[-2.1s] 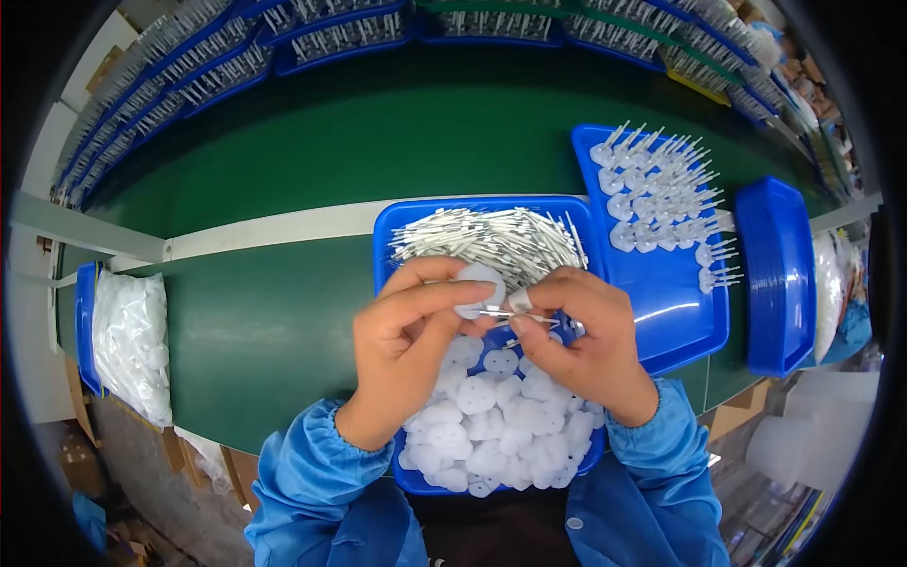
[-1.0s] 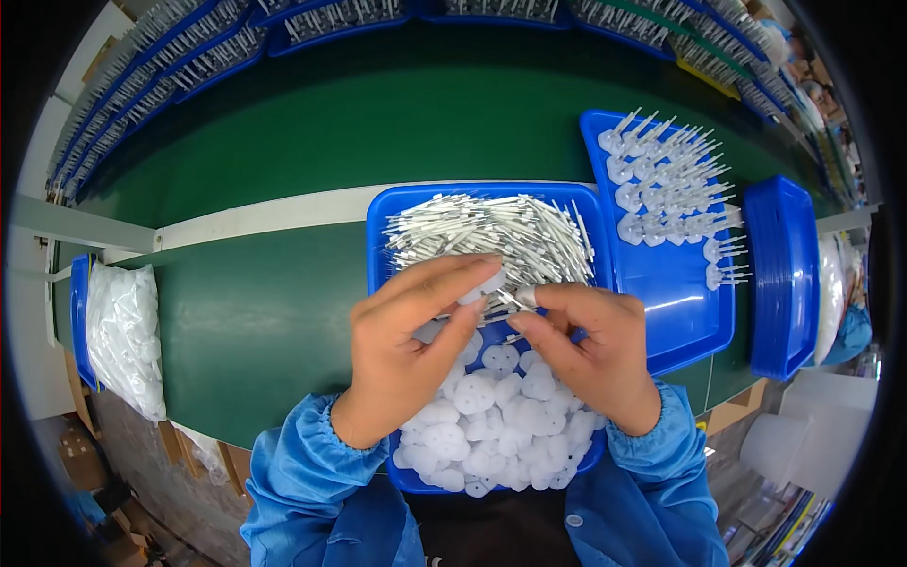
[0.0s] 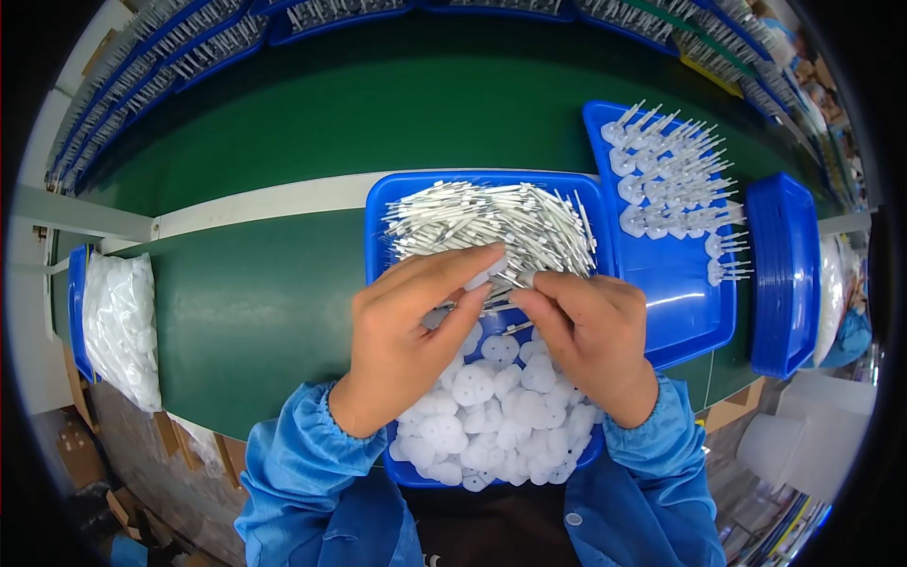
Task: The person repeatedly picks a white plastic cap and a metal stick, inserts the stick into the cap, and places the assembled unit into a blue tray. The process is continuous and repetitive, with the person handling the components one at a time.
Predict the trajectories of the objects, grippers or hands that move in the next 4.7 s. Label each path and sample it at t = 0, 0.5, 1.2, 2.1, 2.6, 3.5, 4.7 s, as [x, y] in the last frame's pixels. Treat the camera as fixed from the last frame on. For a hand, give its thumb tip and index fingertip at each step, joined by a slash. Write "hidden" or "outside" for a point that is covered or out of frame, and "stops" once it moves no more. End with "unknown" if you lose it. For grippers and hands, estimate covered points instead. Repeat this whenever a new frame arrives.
white plastic cap: [486, 272] [491, 292] [497, 291] [484, 286] [479, 266] [474, 259] [492, 284]
white metal-tipped stick: [516, 285] [515, 289] [535, 293] [514, 318] [497, 324] [503, 309] hidden
white metal-tipped stick: hidden hidden hidden hidden [532, 302] [520, 282] hidden
left hand: [480, 289]/[496, 248] [477, 309]/[501, 265] [498, 317]/[498, 253] [490, 318]/[498, 258] [467, 285]/[481, 235] [467, 283]/[483, 234] [492, 319]/[493, 250]
right hand: [510, 297]/[534, 289] [512, 301]/[528, 290] [523, 306]/[535, 265] [551, 332]/[549, 327] [526, 309]/[534, 286] [512, 295]/[521, 280] [516, 298]/[524, 259]

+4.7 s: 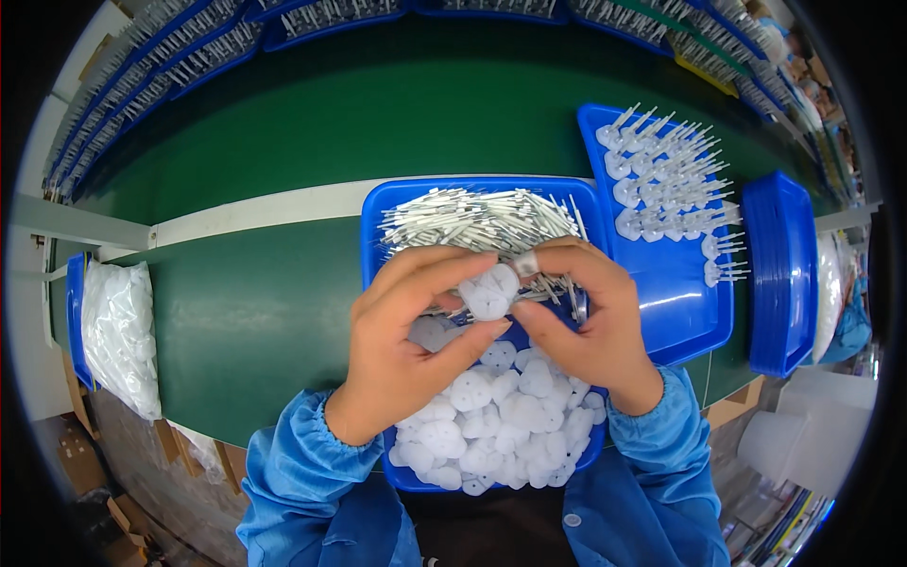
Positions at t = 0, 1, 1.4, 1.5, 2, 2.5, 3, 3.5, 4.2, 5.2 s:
white plastic cap: [489, 291] [448, 290] [461, 267] [475, 284] [459, 271] [475, 276] [487, 289] [493, 285] [502, 317] [663, 281]
white metal-tipped stick: hidden [422, 347] [466, 322] [469, 337] [485, 327] [491, 331] [497, 331] [515, 322] hidden [667, 258]
white metal-tipped stick: hidden [456, 333] [495, 312] [499, 335] [499, 315] [499, 323] [505, 322] [522, 318] hidden [673, 265]
white metal-tipped stick: hidden hidden [539, 302] [526, 303] [518, 293] [503, 288] hidden hidden hidden [679, 272]
left hand: [490, 326]/[489, 256] [434, 281]/[451, 234] [448, 294]/[480, 225] [460, 306]/[498, 240] [454, 295]/[469, 233] [451, 299]/[484, 252] [460, 308]/[488, 264] [480, 318]/[493, 259] [494, 334]/[507, 299] [474, 344]/[489, 288]
right hand: [513, 305]/[521, 265] [513, 328]/[513, 323] [528, 320]/[540, 292] [515, 315]/[526, 287] [517, 312]/[528, 287] [503, 302]/[512, 291] [499, 299]/[514, 292] [508, 298]/[518, 288] [521, 317]/[525, 282] [647, 307]/[656, 291]

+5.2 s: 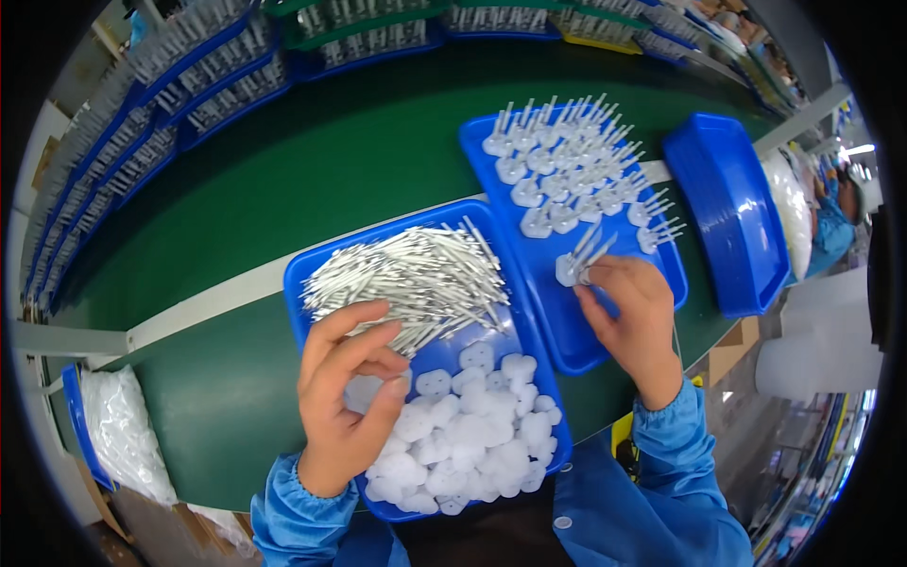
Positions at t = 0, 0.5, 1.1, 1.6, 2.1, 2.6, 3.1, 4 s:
white plastic cap: [570, 269] [563, 270] [654, 263] [668, 252] stops
left hand: [402, 378]/[394, 326] [379, 355]/[387, 334] [319, 356]/[330, 345] [338, 400]/[341, 390] [345, 405]/[349, 403] [343, 417]/[349, 416] stops
right hand: [578, 297]/[579, 280] [574, 277]/[579, 263] [662, 281]/[670, 285] [645, 300]/[653, 289] [602, 288]/[620, 250] [605, 307]/[609, 278] [536, 275]/[529, 233] [566, 262]/[563, 242]

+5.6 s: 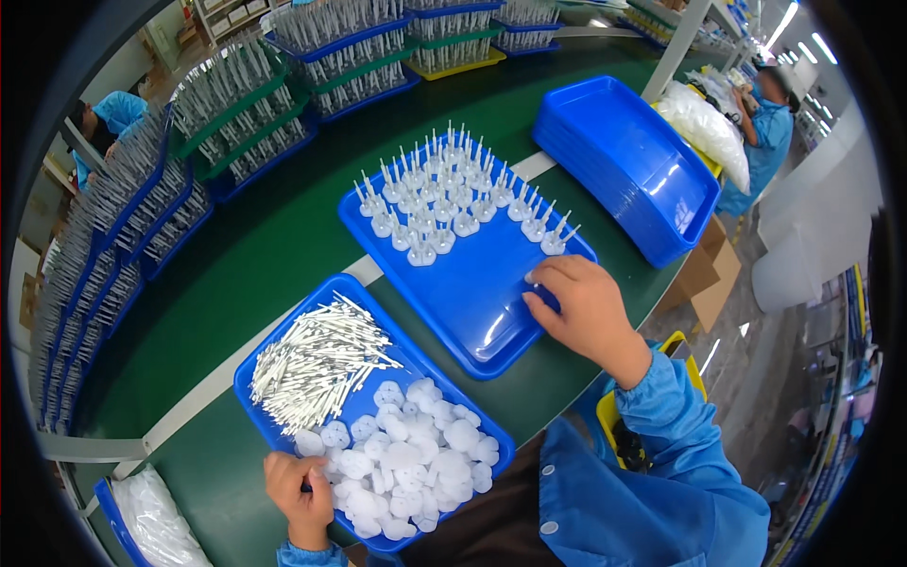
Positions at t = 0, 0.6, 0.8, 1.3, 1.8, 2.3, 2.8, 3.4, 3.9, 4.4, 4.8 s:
white metal-tipped stick: hidden hidden hidden hidden hidden hidden [367, 377] [370, 389] [370, 388] [347, 388] [342, 396]
left hand: [317, 467]/[319, 464] [316, 467]/[318, 464] [318, 466]/[320, 462] [320, 467]/[324, 465] [321, 469]/[322, 463] [317, 453]/[307, 431] [316, 410]/[304, 398] [339, 406]/[312, 370] [328, 401]/[315, 374] stops
right hand: [526, 299]/[528, 273] [540, 305]/[547, 277] [518, 314]/[523, 275] [521, 316]/[526, 287] [471, 344]/[468, 339] [391, 363]/[385, 354] [363, 383]/[349, 370] [364, 397]/[354, 381] [361, 401]/[357, 383] [366, 396]/[355, 383] [358, 401]/[351, 392]

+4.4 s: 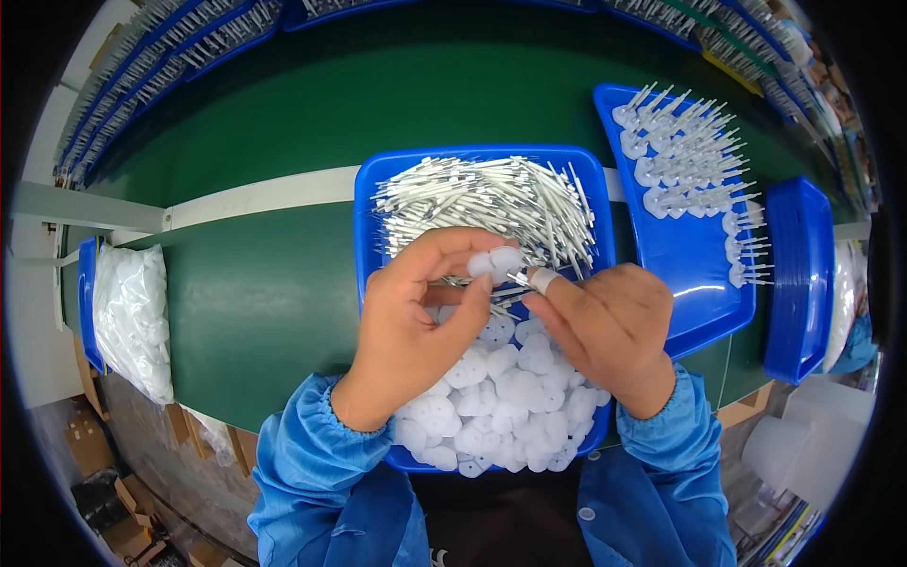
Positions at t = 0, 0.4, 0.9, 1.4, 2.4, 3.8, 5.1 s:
white plastic cap: [496, 264] [488, 267] [491, 260] [499, 264] [506, 279] [534, 296] [480, 249]
white metal-tipped stick: [522, 281] [507, 286] [533, 288] [530, 277] hidden [551, 239] [506, 305]
left hand: [490, 282]/[500, 235] [488, 277]/[491, 238] [490, 278]/[498, 229] [482, 279]/[505, 243] [499, 302]/[509, 250] [510, 311]/[543, 268] [476, 271]/[484, 218]
right hand: [534, 303]/[542, 284] [517, 302]/[530, 291] [521, 299]/[538, 286] [525, 292]/[538, 279] [521, 288]/[530, 279] [543, 303]/[549, 274] [529, 293]/[532, 265]

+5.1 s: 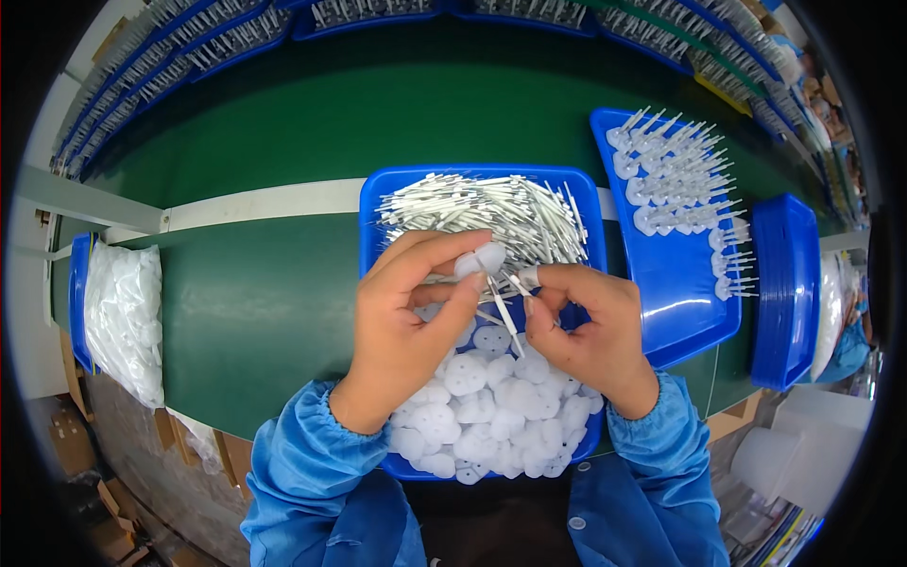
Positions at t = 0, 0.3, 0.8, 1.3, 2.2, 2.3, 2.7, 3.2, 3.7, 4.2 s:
white plastic cap: [480, 261] [486, 267] [496, 285] [494, 283] [522, 309] [525, 310] [527, 317] [448, 258] [492, 266] [492, 269]
white metal-tipped stick: [505, 315] [500, 308] [513, 314] [517, 314] hidden hidden hidden [427, 331] [493, 320] [509, 315]
white metal-tipped stick: [522, 289] [517, 283] hidden hidden hidden hidden hidden [461, 314] [517, 317] [515, 309]
left hand: [476, 283]/[486, 232] [478, 286]/[496, 246] [481, 300]/[504, 259] [494, 307]/[501, 257] [509, 328]/[530, 289] [511, 329]/[530, 290] [514, 334]/[536, 293] [435, 261]/[444, 218] [472, 298]/[510, 234] [474, 292]/[502, 244]
right hand: [525, 304]/[529, 277] [518, 301]/[525, 288] [510, 297]/[522, 288] [512, 295]/[521, 287] [530, 320]/[533, 272] [533, 321]/[535, 273] [542, 313]/[540, 279] [497, 314]/[503, 307] [531, 298]/[542, 274] [527, 300]/[533, 283]

